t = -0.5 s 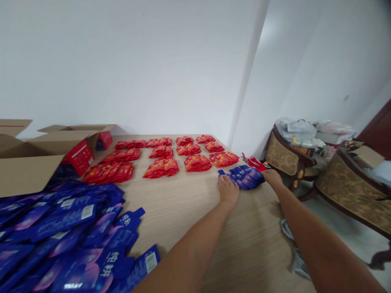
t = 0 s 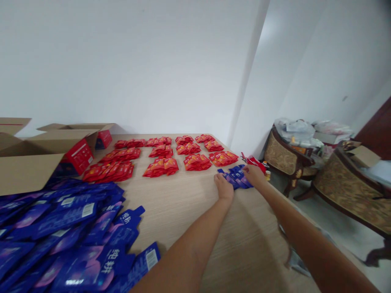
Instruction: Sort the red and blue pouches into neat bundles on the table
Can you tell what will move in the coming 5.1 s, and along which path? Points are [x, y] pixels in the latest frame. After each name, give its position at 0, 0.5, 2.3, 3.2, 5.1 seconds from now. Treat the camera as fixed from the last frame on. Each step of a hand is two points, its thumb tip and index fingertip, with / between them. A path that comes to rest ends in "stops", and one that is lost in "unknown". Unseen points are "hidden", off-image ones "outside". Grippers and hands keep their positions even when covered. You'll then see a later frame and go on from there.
left hand: [225, 182]/[224, 175] [217, 176]/[218, 173] [235, 184]/[235, 178] [234, 184]/[235, 178] [235, 190]/[235, 181]
right hand: [245, 171]/[244, 171] [228, 182]/[231, 180] [249, 168]/[247, 170] [240, 176]/[238, 169] unknown

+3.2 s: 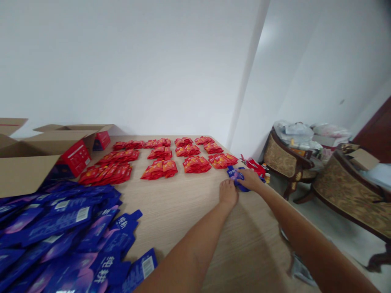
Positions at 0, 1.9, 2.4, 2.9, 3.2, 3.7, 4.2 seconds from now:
left hand: [234, 187]/[235, 181] [235, 193]/[234, 184] [241, 192]/[238, 181] [244, 192]/[240, 180] [242, 193]/[239, 181] [239, 192]/[239, 183] [238, 192]/[238, 183]

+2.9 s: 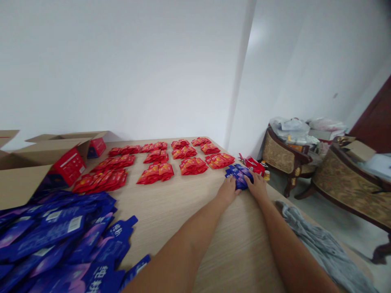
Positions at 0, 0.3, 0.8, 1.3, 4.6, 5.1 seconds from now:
left hand: [241, 191]/[237, 179] [240, 192]/[236, 180] [237, 192]/[236, 183] [236, 191]/[235, 183] [244, 192]/[243, 184] [230, 187]/[229, 180]

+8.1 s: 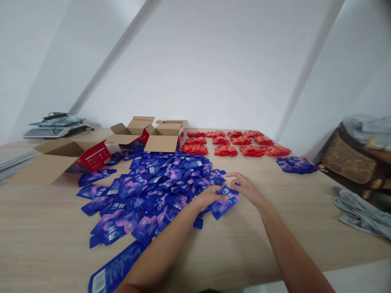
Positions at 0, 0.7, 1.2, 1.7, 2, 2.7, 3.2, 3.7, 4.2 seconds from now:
bundle of blue pouches: [224, 202] [205, 189] [209, 190] [211, 196] [212, 197] [209, 191] [207, 193] [206, 189] [205, 192]
left hand: [229, 198]/[227, 197] [204, 179]/[205, 179] [208, 184]/[210, 180] [211, 183]/[215, 183] [217, 193]/[218, 188] [203, 179]/[211, 181] [205, 182]/[207, 182] [203, 181]/[209, 179] unknown
right hand: [228, 185]/[225, 179] [226, 185]/[218, 181] [239, 179]/[236, 180] [225, 182]/[220, 184] [224, 182]/[219, 177] [218, 189]/[214, 180] [208, 191]/[204, 186] [219, 195]/[221, 187] [210, 192]/[204, 186]

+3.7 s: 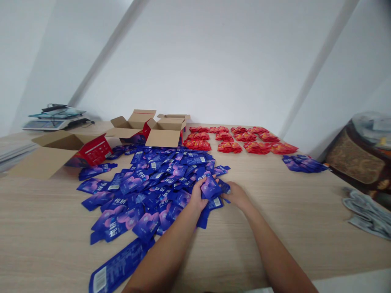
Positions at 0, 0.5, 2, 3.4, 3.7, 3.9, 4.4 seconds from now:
bundle of blue pouches: [210, 186] [209, 190] [216, 190] [225, 201] [222, 196] [206, 180] [207, 182]
right hand: [223, 193]/[225, 185] [215, 190]/[209, 184] [223, 177]/[220, 170] [221, 184]/[222, 174] unknown

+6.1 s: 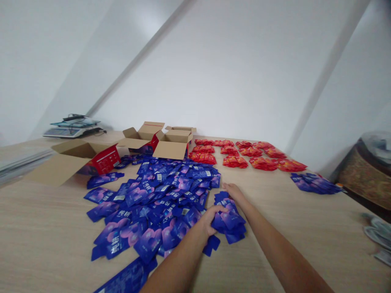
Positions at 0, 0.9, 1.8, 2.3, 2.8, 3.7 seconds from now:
bundle of blue pouches: [229, 217] [229, 215] [231, 220] [232, 217] [232, 214] [234, 205]
right hand: [221, 182]/[224, 190] [239, 212]/[245, 218] [223, 180]/[223, 188] [208, 178]/[202, 173] [238, 200]/[237, 205] [245, 203]/[240, 200]

